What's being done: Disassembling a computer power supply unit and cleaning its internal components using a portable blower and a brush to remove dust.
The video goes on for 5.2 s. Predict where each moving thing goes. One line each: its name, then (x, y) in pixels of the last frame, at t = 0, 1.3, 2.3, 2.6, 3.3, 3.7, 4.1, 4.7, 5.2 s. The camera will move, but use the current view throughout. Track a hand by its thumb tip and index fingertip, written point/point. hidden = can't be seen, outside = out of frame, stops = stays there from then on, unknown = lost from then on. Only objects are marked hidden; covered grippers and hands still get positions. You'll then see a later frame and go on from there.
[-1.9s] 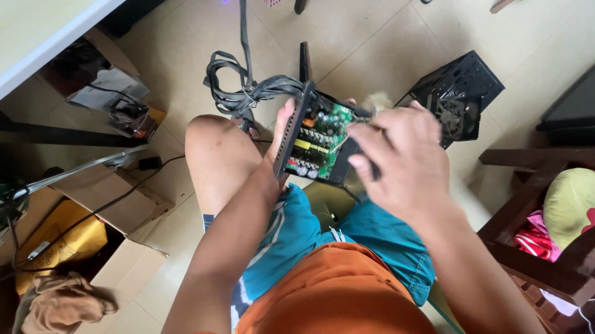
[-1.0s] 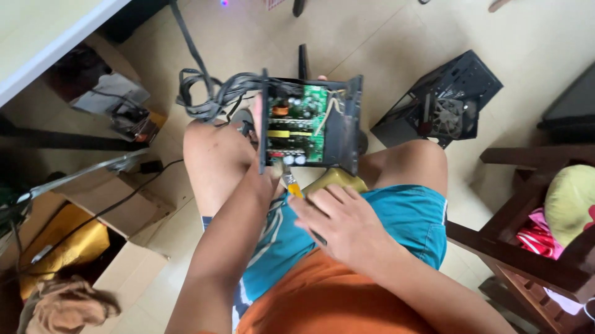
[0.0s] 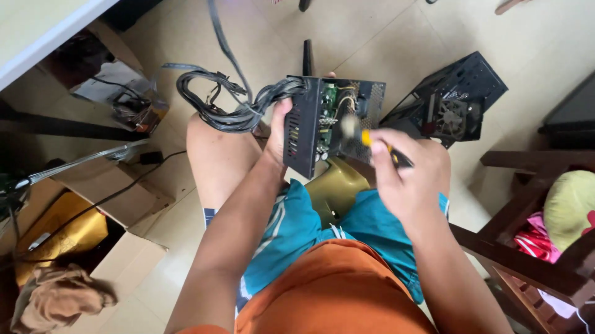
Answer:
open black power supply unit with cables: (330, 123) (332, 126) (331, 134) (346, 154) (359, 127) (373, 128) (372, 128) stops
yellow-handled paintbrush: (374, 141) (363, 145) (400, 131) (405, 126) (418, 113) (431, 96) (440, 101) (439, 109) (433, 114)
left hand: (287, 101)/(326, 75) (302, 101)/(320, 110) (285, 97)/(347, 93) (320, 118)/(345, 130) (318, 99)/(344, 109) (345, 134)/(345, 121) (342, 142)/(339, 120) (334, 142)/(333, 130) (334, 144)/(333, 138)
right hand: (360, 165)/(356, 165) (360, 148)/(358, 138) (415, 137)/(402, 129) (367, 153)/(379, 134) (381, 143)/(415, 103) (402, 142)/(426, 88) (406, 160)/(434, 94) (410, 162)/(436, 99) (397, 166)/(428, 108)

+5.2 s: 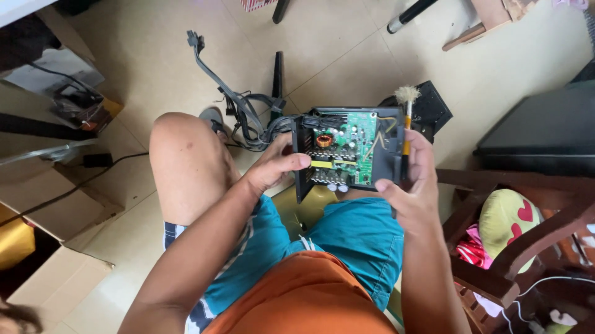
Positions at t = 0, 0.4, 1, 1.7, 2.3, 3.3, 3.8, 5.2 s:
open black power supply unit with cables: (349, 150) (336, 156) (334, 158) (325, 161) (323, 162) (370, 167) outside outside
yellow-handled paintbrush: (407, 137) (384, 142) (381, 150) (369, 152) (368, 153) (418, 114) outside (298, 155)
left hand: (313, 158)/(311, 152) (311, 155)/(297, 160) (316, 148)/(319, 126) (314, 151)/(310, 137) (312, 150)/(309, 137) (334, 170)/(336, 138) outside outside
right hand: (373, 184)/(402, 131) (350, 173)/(376, 145) (343, 183)/(371, 156) (334, 188)/(360, 158) (334, 187)/(361, 156) (401, 197)/(404, 131) outside (287, 177)/(285, 154)

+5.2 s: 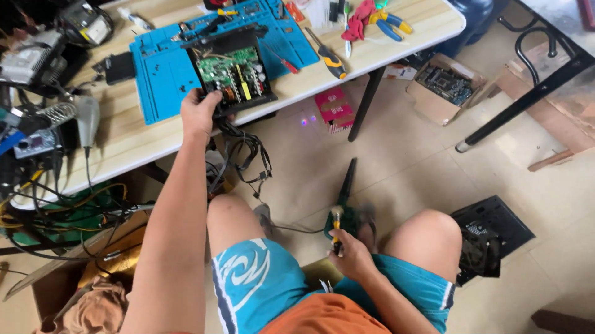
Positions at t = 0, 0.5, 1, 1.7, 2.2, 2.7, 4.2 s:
open black power supply unit with cables: (232, 76) (232, 72) (233, 71) (244, 71) (245, 75) stops
yellow-handled paintbrush: (337, 230) (323, 236) (312, 228) (327, 18) (303, 25) stops
black and orange screwdriver: (328, 58) (328, 58) (328, 58) (328, 58) (322, 47) (333, 49) (287, 48)
left hand: (218, 91)/(214, 96) (219, 89)/(214, 95) (221, 89)/(216, 95) (232, 88)/(231, 90) (229, 92)/(227, 93) (231, 94)/(226, 96) (231, 94)/(227, 100)
right hand: (329, 251)/(331, 231) (320, 251)/(317, 239) (306, 251)/(306, 237) (360, 51)/(355, 41) (324, 68)/(329, 52) (339, 65)/(347, 50) (295, 66)/(301, 50)

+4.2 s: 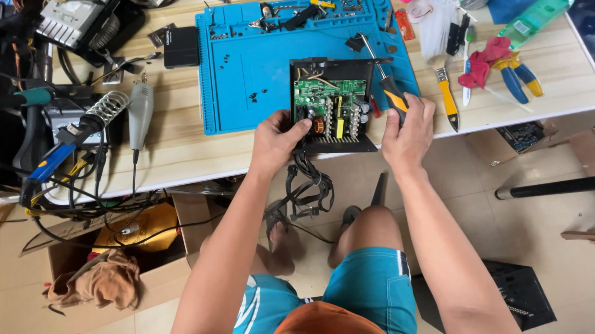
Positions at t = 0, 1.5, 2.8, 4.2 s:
black and orange screwdriver: (389, 85) (387, 90) (386, 92) (385, 101)
right hand: (392, 109)/(405, 93) (390, 110)/(403, 94) (390, 112)/(403, 96) (393, 127)/(407, 100)

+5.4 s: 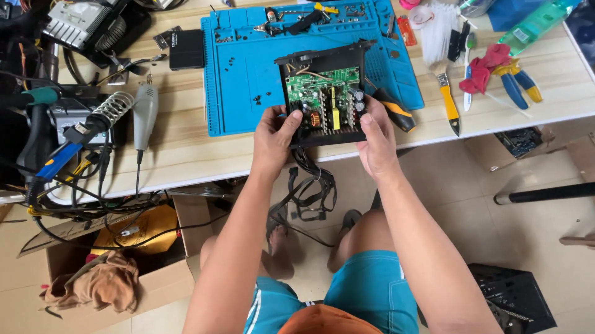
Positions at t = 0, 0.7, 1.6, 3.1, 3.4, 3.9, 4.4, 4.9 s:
right hand: (361, 113)/(355, 89) (360, 121)/(362, 86) (360, 124)/(364, 86) (358, 132)/(365, 86) stops

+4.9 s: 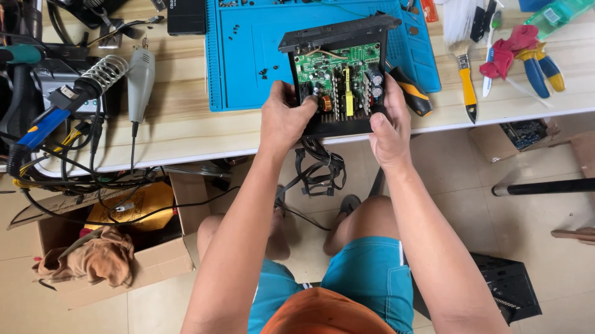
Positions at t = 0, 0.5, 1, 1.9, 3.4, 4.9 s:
left hand: (312, 99)/(297, 98) (310, 105)/(298, 96) (305, 96)/(305, 87) (307, 98)/(301, 77) (319, 109)/(304, 88) (290, 103)/(302, 101)

